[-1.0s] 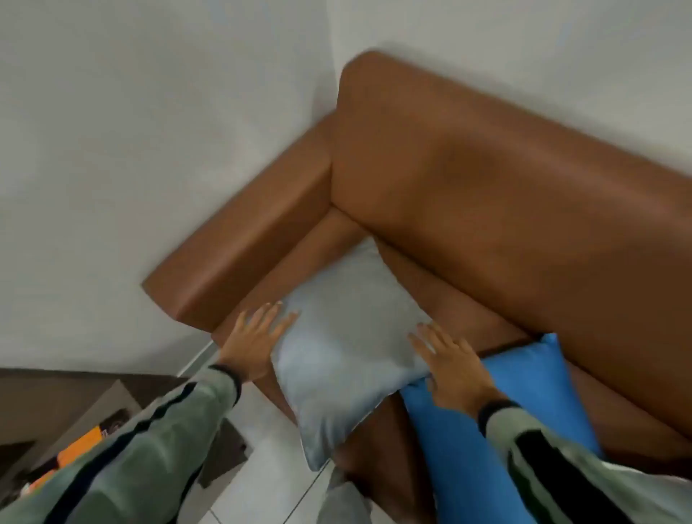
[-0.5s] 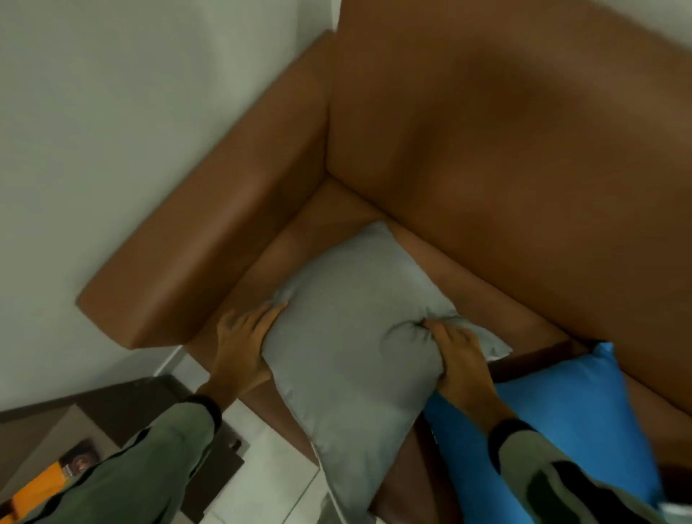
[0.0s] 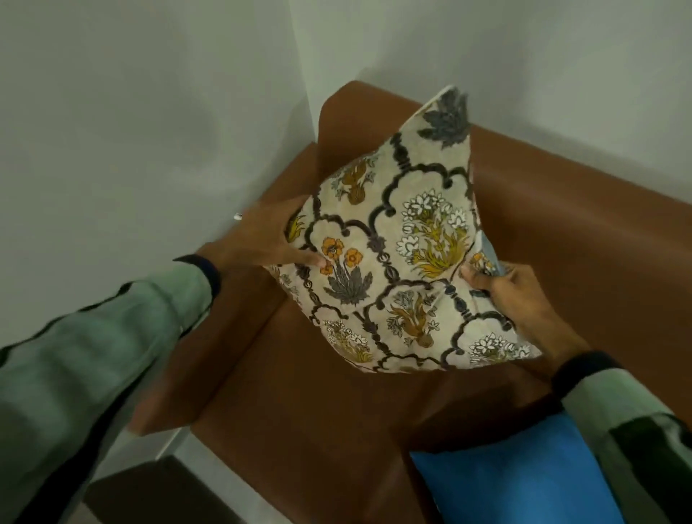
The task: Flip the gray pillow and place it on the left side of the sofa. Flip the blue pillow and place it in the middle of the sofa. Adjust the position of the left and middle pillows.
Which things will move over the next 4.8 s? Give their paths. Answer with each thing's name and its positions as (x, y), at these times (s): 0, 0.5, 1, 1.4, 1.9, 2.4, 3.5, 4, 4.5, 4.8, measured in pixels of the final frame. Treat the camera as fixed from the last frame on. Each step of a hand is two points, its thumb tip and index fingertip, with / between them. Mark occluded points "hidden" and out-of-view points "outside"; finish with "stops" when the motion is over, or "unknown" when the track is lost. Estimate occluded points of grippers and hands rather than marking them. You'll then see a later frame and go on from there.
cream floral pillow with gray back: (395, 254) (389, 288) (383, 288) (383, 288) (383, 288) (383, 288) (399, 293) (402, 293) (401, 278) (394, 291)
blue pillow with fan pattern: (519, 481) (519, 481) (519, 481) outside (641, 495) (657, 400) (686, 418) stops
left hand: (330, 261)/(328, 202) (335, 281)/(318, 235) (430, 473)/(458, 420) outside/(471, 468) (589, 482)/(566, 408) (544, 408)/(519, 348) (470, 350)/(492, 337) (386, 228)/(318, 214) (476, 199)/(422, 173) (479, 255)/(433, 227)
right hand: (458, 270)/(460, 278) (461, 292)/(475, 284) outside/(637, 508) outside outside outside (575, 421)/(595, 369) (531, 342)/(566, 293) (492, 356)/(496, 334) (488, 359)/(480, 334)

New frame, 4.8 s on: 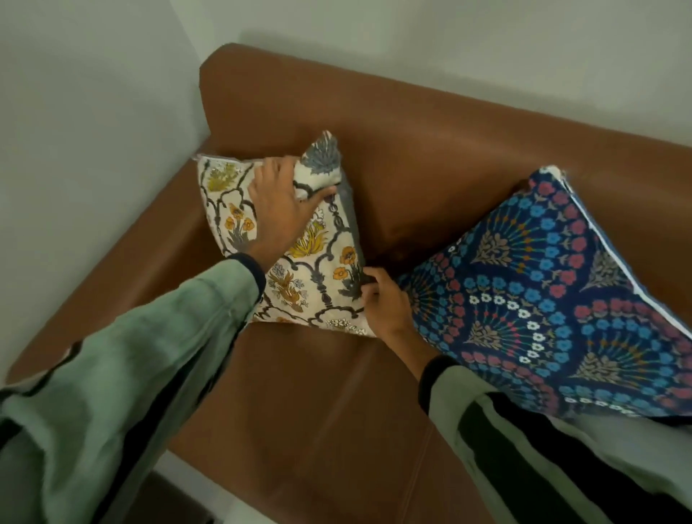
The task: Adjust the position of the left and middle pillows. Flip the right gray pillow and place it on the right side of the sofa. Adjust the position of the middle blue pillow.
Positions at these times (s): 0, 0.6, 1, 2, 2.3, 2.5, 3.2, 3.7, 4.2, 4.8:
cream floral pillow with gray back: (290, 243) (294, 219) (281, 226) stops
blue pillow with fan pattern: (541, 308) (541, 308) (541, 308) (541, 308) (541, 308) (541, 308) (541, 308) (541, 308) (531, 321) (486, 302)
cream floral pillow with gray back: (643, 454) (643, 454) (643, 454) outside outside outside outside outside outside outside
left hand: (337, 186)/(299, 168) (296, 122)/(244, 106) (370, 285)/(354, 255) outside/(614, 456) outside outside outside/(668, 438) outside outside (513, 285)/(465, 225)
right hand: (371, 290)/(366, 269) (373, 298)/(393, 244) (453, 350)/(453, 317) outside outside outside outside outside outside (569, 336)/(626, 272)

